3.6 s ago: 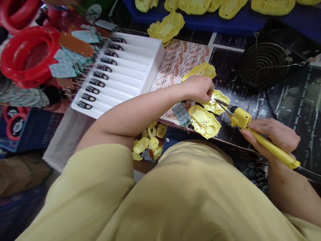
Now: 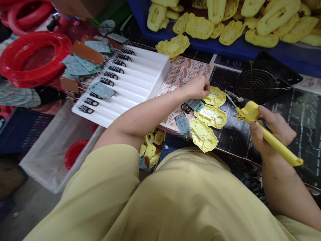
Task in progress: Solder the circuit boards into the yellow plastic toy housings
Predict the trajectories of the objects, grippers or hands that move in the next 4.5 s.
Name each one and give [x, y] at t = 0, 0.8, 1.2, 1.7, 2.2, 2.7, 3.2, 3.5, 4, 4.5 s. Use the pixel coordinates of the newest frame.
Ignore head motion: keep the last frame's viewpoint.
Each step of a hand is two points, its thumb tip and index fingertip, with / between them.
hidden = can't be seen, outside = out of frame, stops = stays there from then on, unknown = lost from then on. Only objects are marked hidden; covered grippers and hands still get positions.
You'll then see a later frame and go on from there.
yellow soldering gun: [259, 125] [250, 118] [249, 118] [250, 120] [242, 122] [243, 122] [248, 124] [251, 123] [257, 130] [226, 135]
left hand: [204, 94]/[208, 94] [204, 94]/[208, 94] [203, 94]/[207, 95] [204, 96]/[208, 96] [204, 97]/[208, 96] [204, 97]/[208, 95] [205, 98]/[209, 95] [204, 98]/[208, 96] [193, 108]/[194, 88] [193, 108]/[189, 95]
right hand: [248, 123]/[257, 106] [240, 115]/[246, 116] [238, 116]/[247, 104] [238, 119]/[245, 109] [229, 122]/[238, 122] [230, 121]/[237, 122] [239, 120]/[244, 119] [240, 120]/[249, 110] [236, 132]/[254, 117] [207, 156]/[211, 142]

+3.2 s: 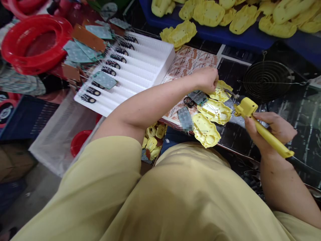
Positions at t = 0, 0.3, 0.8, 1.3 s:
yellow soldering gun: [255, 121] [258, 120] [265, 127] [230, 132]
left hand: [210, 92]/[215, 90] [208, 92]/[214, 90] [197, 102]/[199, 81] [197, 102]/[194, 89]
right hand: [245, 116]/[250, 115] [246, 116]/[257, 106] [241, 129]/[262, 114] [208, 152]/[214, 137]

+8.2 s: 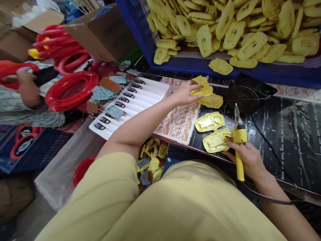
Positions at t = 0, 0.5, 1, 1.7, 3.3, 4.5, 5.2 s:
yellow soldering gun: [239, 144] [238, 144] [229, 143] [225, 142] [245, 138] hidden [234, 139]
green and brown circuit board: [114, 112] [114, 112] [114, 112] [114, 112] [114, 112] [118, 106] [135, 106]
yellow plastic housing: [217, 141] [217, 139] [210, 141] stops
yellow plastic housing: [210, 122] [210, 122] [210, 122] [201, 124] [203, 120] stops
yellow plastic housing: [211, 100] [209, 107] [200, 110] [200, 105] stops
yellow plastic housing: [203, 90] [214, 90] [197, 92] stops
left hand: [204, 97]/[203, 88] [213, 97]/[214, 90] [201, 105]/[202, 95] [198, 123]/[206, 117] [168, 145]/[174, 140] [114, 93]/[108, 94] [135, 83]/[136, 84]
right hand: [224, 149]/[224, 144] [224, 148]/[223, 142] [217, 149]/[214, 143] [213, 151]/[209, 141] [227, 139]/[229, 136] unknown

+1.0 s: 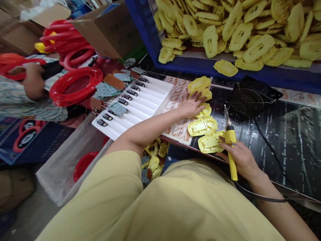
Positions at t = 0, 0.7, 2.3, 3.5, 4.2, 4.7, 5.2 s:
yellow soldering gun: [231, 145] [228, 144] [248, 141] hidden [237, 142] [225, 136] [258, 167]
green and brown circuit board: [118, 108] [118, 108] [118, 108] [121, 102] [139, 103] [160, 119] [179, 134]
yellow plastic housing: [203, 127] [205, 124] [205, 121] stops
left hand: [204, 105]/[206, 96] [200, 123]/[208, 117] [171, 144]/[177, 139] [118, 89]/[112, 90] [140, 80]/[141, 81] [200, 132]/[201, 136] [204, 138]/[203, 141]
right hand: [219, 150]/[217, 144] [214, 153]/[212, 142] [229, 141]/[231, 138] unknown

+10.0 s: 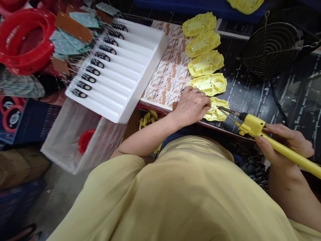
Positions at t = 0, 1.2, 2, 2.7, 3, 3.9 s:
yellow soldering gun: [264, 137] hidden [232, 86] [231, 84] [239, 89] [254, 120]
green and brown circuit board: [176, 106] hidden [183, 109] stops
green and brown circuit board: hidden [46, 20] hidden hidden outside hidden
yellow plastic housing: [209, 84] [209, 84] [206, 87] [211, 91] [212, 91] [216, 93]
left hand: [206, 105]/[207, 109] [207, 101]/[206, 102] [106, 18]/[110, 17] unknown

